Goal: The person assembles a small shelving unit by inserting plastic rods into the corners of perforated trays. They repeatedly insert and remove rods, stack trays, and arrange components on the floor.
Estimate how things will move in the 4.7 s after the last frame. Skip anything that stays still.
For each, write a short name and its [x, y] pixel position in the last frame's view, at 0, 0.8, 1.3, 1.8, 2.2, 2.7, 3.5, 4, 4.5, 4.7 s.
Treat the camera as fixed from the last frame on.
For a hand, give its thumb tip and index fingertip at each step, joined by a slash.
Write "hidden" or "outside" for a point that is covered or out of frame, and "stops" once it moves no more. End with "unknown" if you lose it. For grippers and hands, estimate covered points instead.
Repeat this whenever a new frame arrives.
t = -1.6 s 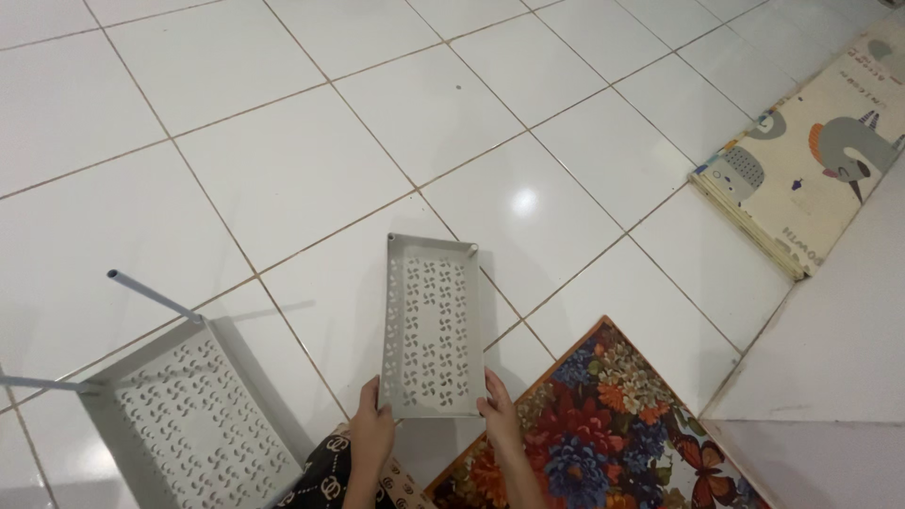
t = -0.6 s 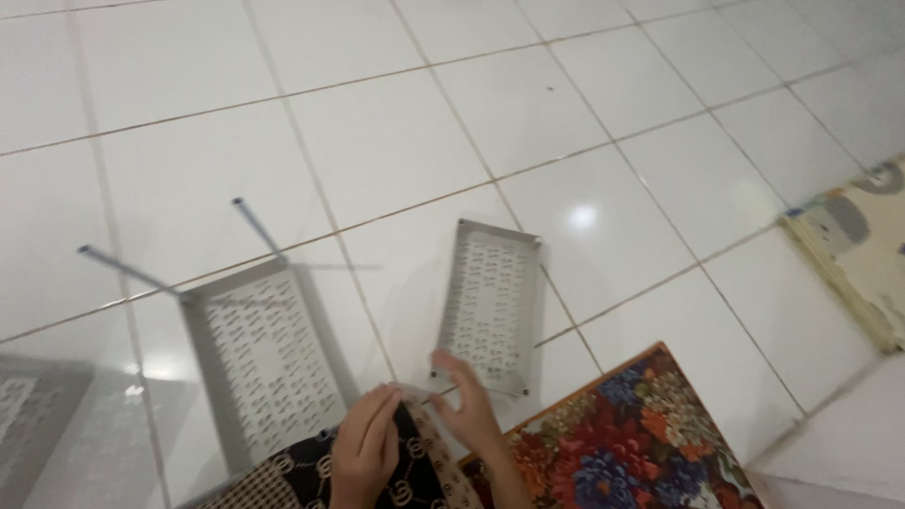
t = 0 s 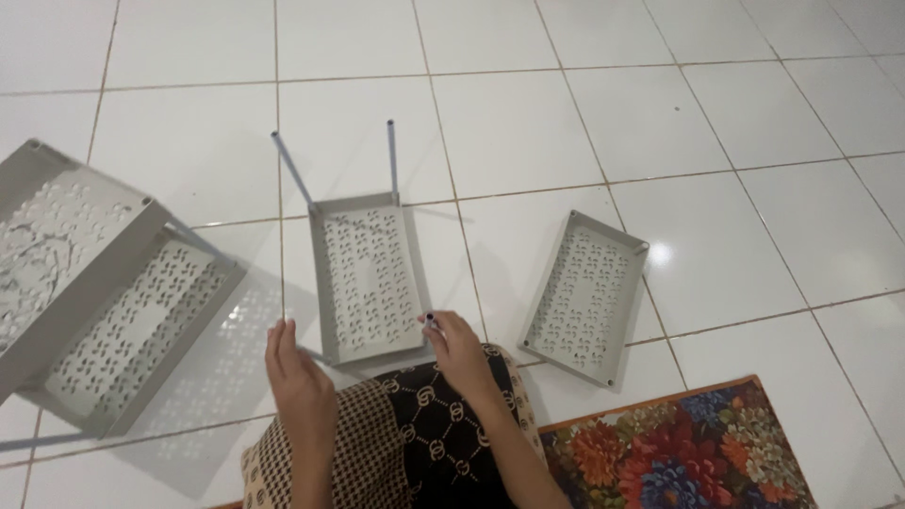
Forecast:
gray perforated plastic tray: [368, 281] [351, 278] [349, 279] [351, 283] [351, 283] [351, 283] [377, 269] [391, 260] stops
light blue plastic rod: [431, 324] [397, 336] [426, 272] [485, 267] [503, 271] [504, 265] [497, 273] stops
light blue plastic rod: [314, 356] [314, 356] [314, 356] [314, 356] [314, 356] [314, 356] [318, 343] [369, 326] [383, 324] [388, 326]
left hand: [309, 352]/[286, 326] [389, 350]/[389, 355] [408, 352]/[395, 330] [473, 324]/[461, 302] [488, 321]/[474, 286] [462, 317]/[445, 285] [340, 350]/[349, 334] [389, 347]/[386, 325] [392, 348]/[397, 335] [393, 352]/[403, 336]
right hand: [426, 328]/[424, 318] [374, 329]/[383, 346] [408, 287]/[414, 289] [469, 304]/[471, 294] [489, 301]/[502, 292] [490, 303]/[506, 292] [336, 355]/[336, 328] [381, 333]/[378, 333] [390, 335]/[388, 342] [392, 335]/[391, 342]

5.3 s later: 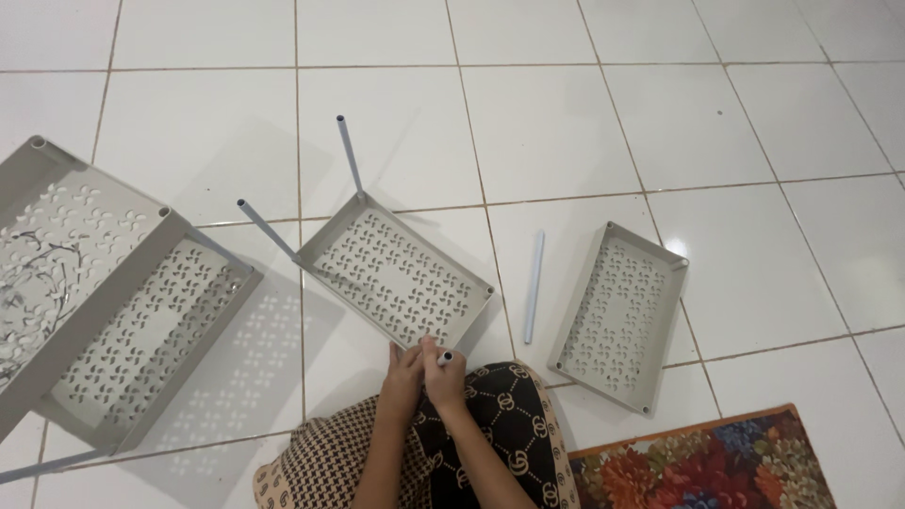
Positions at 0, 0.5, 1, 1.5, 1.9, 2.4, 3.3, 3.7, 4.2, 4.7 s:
gray perforated plastic tray: [393, 276] [388, 278] [387, 287] [387, 287] [387, 287] [394, 277] [410, 276] [416, 278] [425, 270] [421, 264]
light blue plastic rod: [443, 359] [503, 258] [553, 290] [547, 282] [528, 296] [525, 289] stops
light blue plastic rod: [269, 230] [269, 230] [269, 230] [269, 230] [269, 230] [269, 230] [335, 348] [369, 373] [404, 363] [409, 357]
left hand: [424, 366]/[433, 346] [422, 370]/[419, 354] [498, 349]/[497, 311] [515, 337]/[519, 311] [484, 329]/[491, 305] [350, 353]/[336, 326] [352, 354]/[350, 334] [379, 365]/[370, 337] [401, 358]/[399, 336] [405, 356]/[399, 336]
right hand: [427, 336]/[420, 359] [476, 260]/[473, 277] [537, 304]/[548, 293] [530, 303]/[541, 290] [527, 305]/[540, 292] [380, 355]/[384, 324] [365, 363]/[358, 320] [354, 352]/[359, 368] [386, 332]/[386, 361] [389, 340]/[390, 361]

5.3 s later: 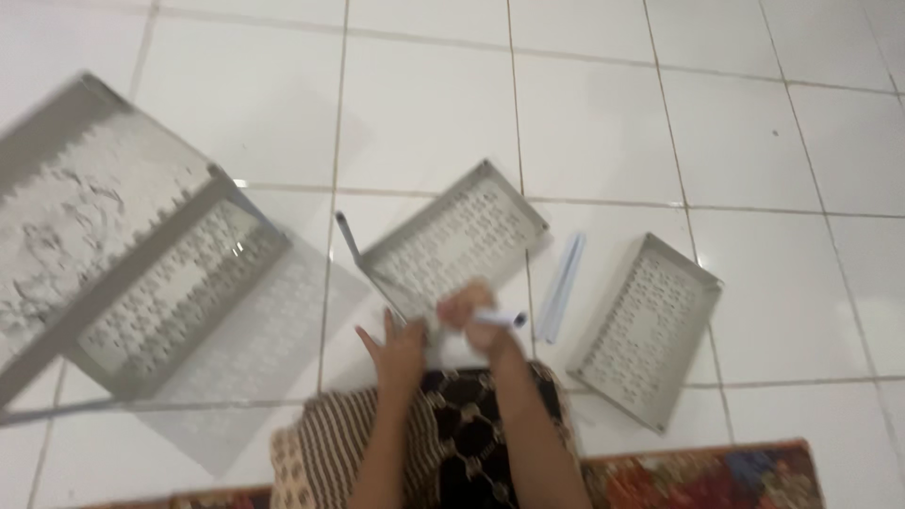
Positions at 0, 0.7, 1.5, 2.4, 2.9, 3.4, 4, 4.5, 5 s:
gray perforated plastic tray: [452, 245] [440, 262] [440, 262] [428, 237] [445, 255] stops
light blue plastic rod: [488, 318] [583, 296] [570, 289] [569, 298] [569, 298] [569, 298] [569, 298] [559, 295] [561, 299]
light blue plastic rod: [349, 239] [349, 239] [349, 239] [349, 239] [431, 340] [450, 331] [575, 297] [565, 293] [566, 298]
left hand: [418, 338]/[423, 325] [520, 329]/[525, 311] [527, 333]/[538, 310] [381, 331]/[334, 315] [418, 348]/[416, 328] [425, 340]/[417, 329] [517, 340]/[520, 312] [546, 327]/[542, 300] [480, 319]/[466, 293]
right hand: [445, 299]/[449, 321] [567, 297]/[581, 290] [549, 302]/[563, 294] [424, 325]/[414, 317] [405, 338]/[411, 348] [423, 317]/[416, 339] [558, 310]/[573, 296] [558, 318]/[566, 304] [513, 303]/[520, 283]

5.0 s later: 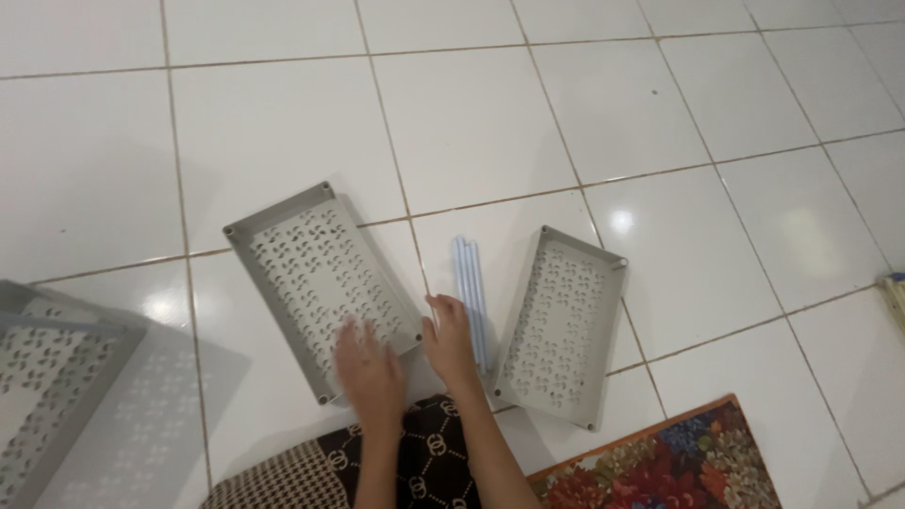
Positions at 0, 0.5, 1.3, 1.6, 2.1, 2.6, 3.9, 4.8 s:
gray perforated plastic tray: [325, 288] [328, 289] [584, 329] [581, 330] [572, 353] stops
two-tier gray shelf with black scribbles: [50, 375] [50, 375] [50, 375] [50, 375] [50, 375] [50, 375] [171, 286] [275, 282]
left hand: [387, 347]/[366, 323] [306, 372]/[293, 354] [511, 362]/[511, 336] [509, 366]/[508, 341] [388, 384]/[365, 357] outside [276, 446]/[258, 422] [249, 441]/[263, 409]
right hand: [424, 319]/[429, 296] [414, 323]/[403, 317] [605, 412]/[599, 398] [597, 413]/[596, 400] [418, 374]/[419, 352] outside [268, 421]/[274, 416] [353, 424]/[375, 395]

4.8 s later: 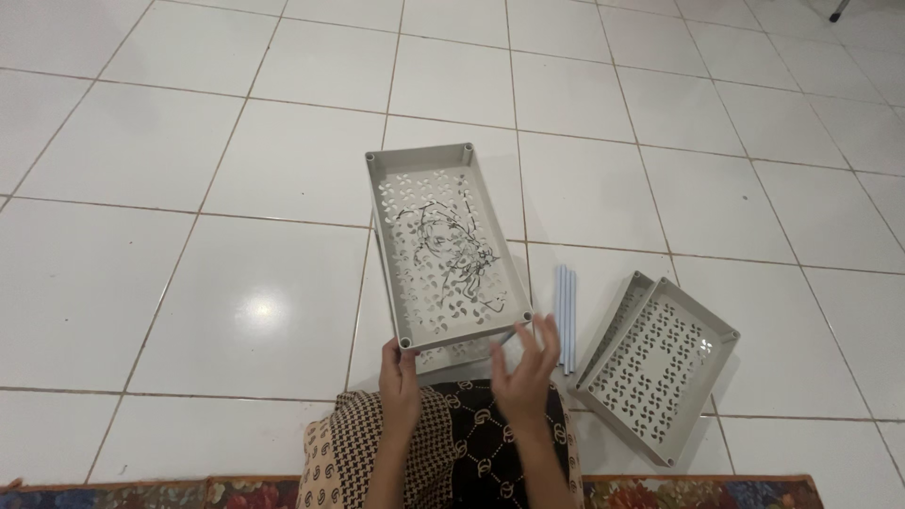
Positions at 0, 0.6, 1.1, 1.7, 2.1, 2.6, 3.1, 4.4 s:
two-tier gray shelf with black scribbles: [444, 247] [446, 251] [429, 252] [416, 257] [416, 262] [419, 259] [418, 260] [364, 306]
left hand: [407, 348]/[412, 337] [406, 348]/[416, 340] [379, 347]/[354, 344] [503, 342]/[482, 330] [489, 340]/[474, 345] [485, 344]/[474, 352] [389, 356]/[409, 328] [506, 341]/[494, 354]
right hand: [491, 343]/[512, 323] [412, 349]/[423, 344] [504, 350]/[515, 329] [471, 348]/[461, 342] [451, 360]/[451, 357] [449, 364]/[450, 360] [493, 334]/[490, 330] [477, 374]/[477, 353]

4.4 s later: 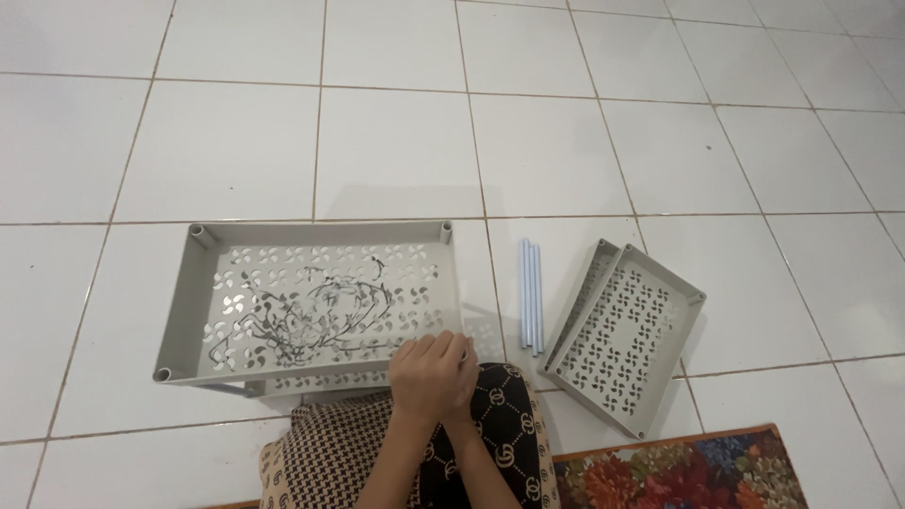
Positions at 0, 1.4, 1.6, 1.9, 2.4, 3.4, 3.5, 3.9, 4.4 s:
two-tier gray shelf with black scribbles: [320, 304] [338, 256] [348, 265] [352, 267] [359, 267] [365, 268] [354, 273] [318, 291] [315, 301]
left hand: [468, 340]/[456, 355] [352, 386]/[377, 356] [407, 372]/[376, 354] [461, 348]/[433, 363] [447, 357]/[429, 374] [333, 352]/[316, 329] [387, 350]/[359, 324] [470, 341]/[453, 338] [468, 331]/[452, 345]
right hand: [446, 365]/[446, 342] [467, 310]/[460, 288] [435, 348]/[420, 333] [428, 358]/[419, 363] [423, 365]/[419, 376] [502, 304]/[500, 292] [492, 318]/[491, 302] [428, 353]/[429, 350] [426, 349]/[424, 347]

